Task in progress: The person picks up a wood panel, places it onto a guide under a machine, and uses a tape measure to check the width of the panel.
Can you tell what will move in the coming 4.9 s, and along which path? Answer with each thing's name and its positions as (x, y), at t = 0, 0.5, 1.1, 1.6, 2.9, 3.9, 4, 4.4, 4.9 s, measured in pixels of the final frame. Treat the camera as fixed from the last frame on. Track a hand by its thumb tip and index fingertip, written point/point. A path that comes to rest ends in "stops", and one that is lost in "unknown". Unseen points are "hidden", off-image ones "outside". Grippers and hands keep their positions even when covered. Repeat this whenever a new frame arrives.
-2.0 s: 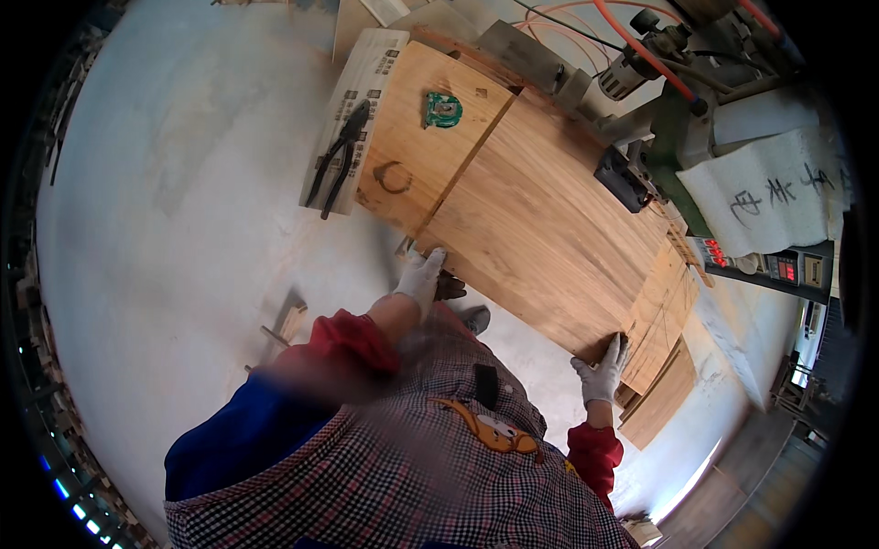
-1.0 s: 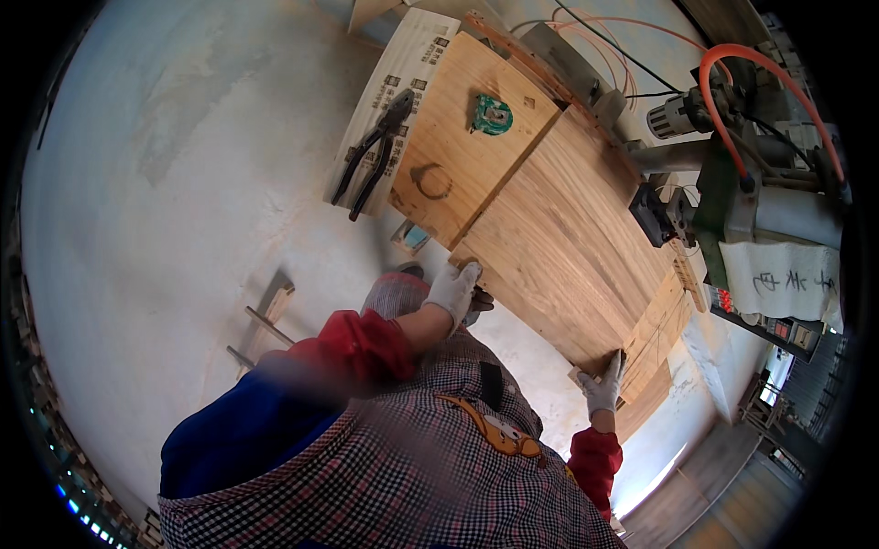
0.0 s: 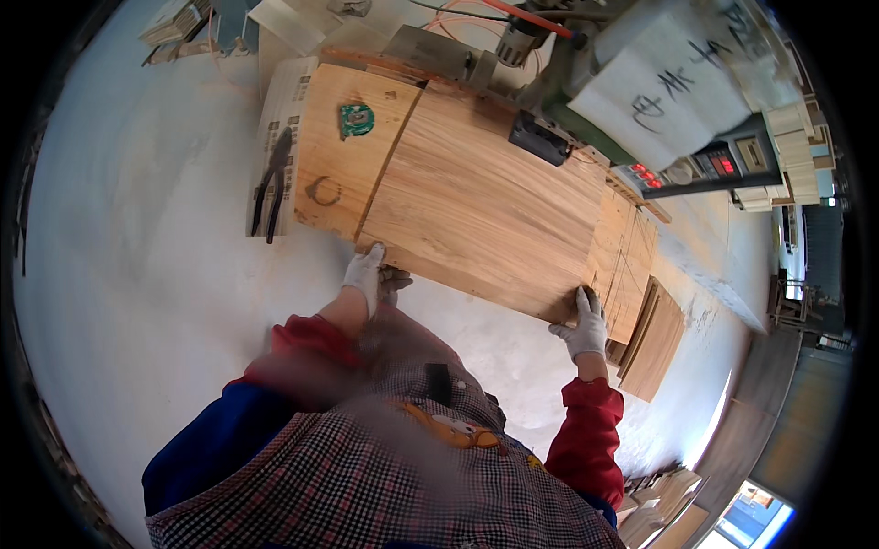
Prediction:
wood panel: (481, 202) (509, 216) (470, 211) (486, 204) (517, 210) (509, 227) (516, 227) (561, 354) (469, 494)
left hand: (380, 243)/(392, 250) (372, 236)/(389, 246) (392, 238)/(403, 246) (380, 243)/(391, 254) (365, 237)/(381, 249) (375, 232)/(392, 246) (381, 240)/(396, 255) (419, 283)/(418, 297) (506, 362)/(499, 364)
right hand: (554, 331)/(582, 288) (551, 325)/(579, 284) (558, 329)/(586, 285) (552, 331)/(582, 289) (548, 328)/(578, 288) (541, 318)/(576, 290) (540, 322)/(572, 298) (522, 421)/(533, 418) (397, 473)/(398, 458)

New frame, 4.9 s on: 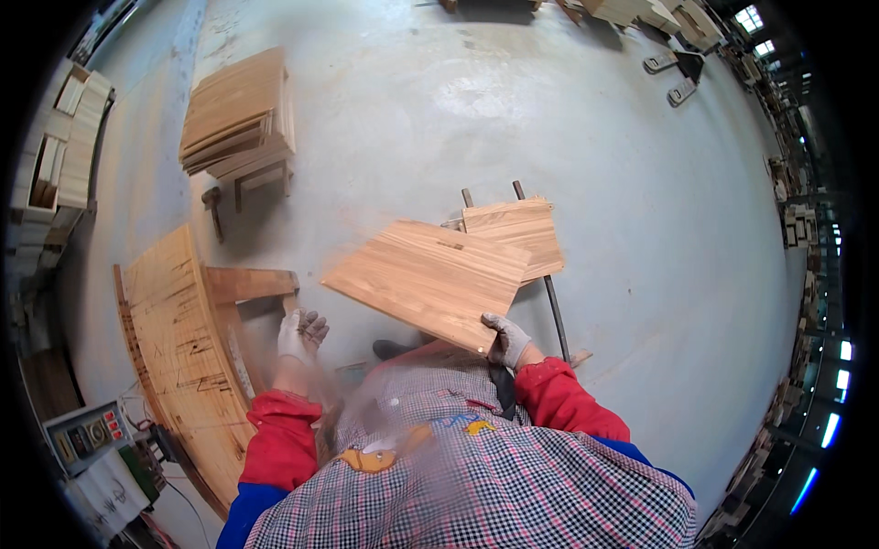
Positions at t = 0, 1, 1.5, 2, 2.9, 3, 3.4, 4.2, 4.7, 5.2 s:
wood panel: (429, 279) (507, 179) (507, 179) hidden hidden hidden hidden hidden hidden hidden
wood panel: (233, 99) (233, 99) (233, 99) (233, 99) (219, 91) (218, 89) (181, 166) (222, 387) (218, 402) (220, 402)
left hand: (293, 313)/(302, 312) (336, 262)/(339, 263) (266, 190)/(273, 193) (226, 206)/(232, 210) (221, 255)/(221, 257) (215, 253)/(215, 254) (197, 305)/(199, 298) (293, 439)/(293, 433) (287, 458)/(287, 449) (292, 459)/(294, 449)
right hand: (485, 316)/(474, 313) (481, 234)/(471, 234) (420, 158)/(420, 162) (302, 115)/(305, 124) (250, 66)/(252, 74) (250, 62)/(252, 71) (251, 95)/(258, 105) (230, 294)/(203, 281) (235, 296)/(190, 291) (237, 299)/(191, 295)

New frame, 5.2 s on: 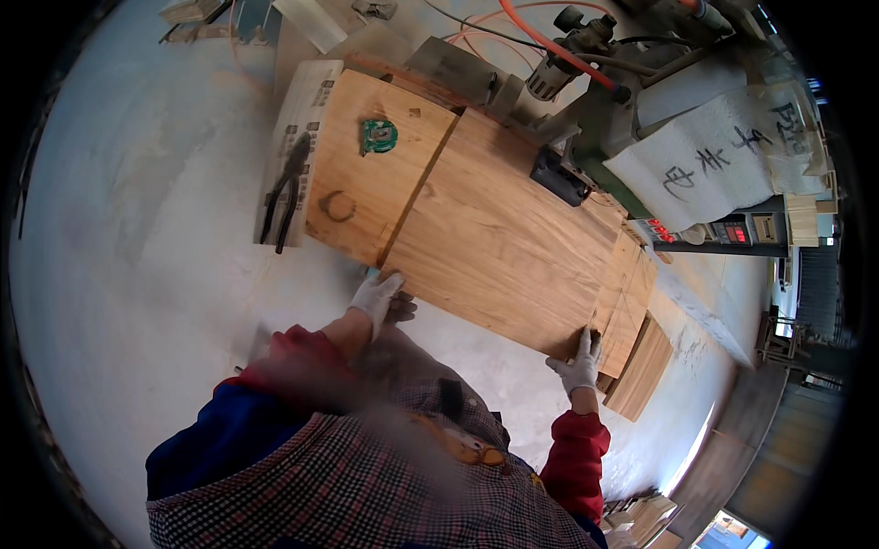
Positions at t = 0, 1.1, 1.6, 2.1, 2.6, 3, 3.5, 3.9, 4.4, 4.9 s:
left hand: (402, 276)/(405, 280) (396, 270)/(398, 274) (396, 270)/(400, 272) (392, 263)/(398, 268) (384, 254)/(392, 263) (387, 262)/(392, 266) (397, 266)/(401, 268) (401, 269)/(401, 269) (389, 260)/(392, 267) (374, 249)/(377, 257)

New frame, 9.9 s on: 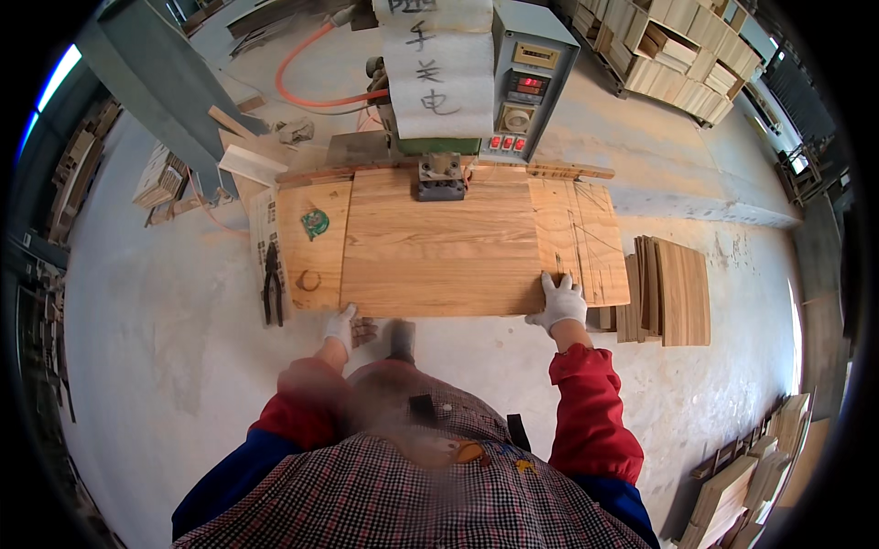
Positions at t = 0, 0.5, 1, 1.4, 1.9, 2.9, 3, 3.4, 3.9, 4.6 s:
wood panel: (441, 243) (437, 240) (444, 238) (473, 276) (511, 398) (462, 514) (473, 503) (473, 503) hidden hidden
left hand: (352, 303)/(359, 308) (351, 301)/(361, 309) (353, 301)/(365, 308) (378, 334)/(387, 344) (486, 314)/(489, 318) (528, 414)/(526, 408) (539, 420)/(537, 414) (593, 404)/(588, 402) (633, 317)/(632, 316) (643, 330)/(637, 331)
right hand: (531, 322)/(549, 274) (533, 322)/(549, 273) (525, 322)/(541, 271) (541, 363)/(564, 341) (487, 509)/(484, 493) (481, 528)/(487, 520) (496, 512)/(502, 507) (521, 515)/(520, 510) (634, 376)/(633, 375) (655, 365)/(652, 369)

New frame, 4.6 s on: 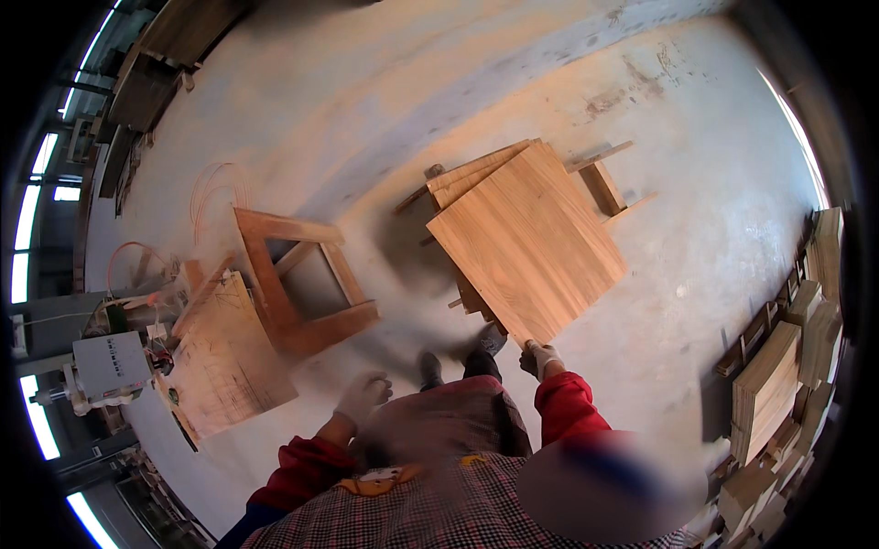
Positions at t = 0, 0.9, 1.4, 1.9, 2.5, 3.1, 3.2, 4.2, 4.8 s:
wood panel: (529, 244) (535, 322) (434, 369) (279, 399) (232, 379) (230, 361) (229, 359) (237, 356) (237, 356)
left hand: (380, 383)/(385, 378) (460, 347)/(470, 321) (347, 423)/(355, 410) (282, 465)/(285, 455) (226, 434)/(237, 426) (223, 425)/(231, 423) stops
right hand: (529, 340)/(528, 345) (472, 424)/(471, 400) (477, 448)/(474, 432) (372, 436)/(380, 428) (286, 424)/(272, 390) (283, 412)/(265, 378) stops

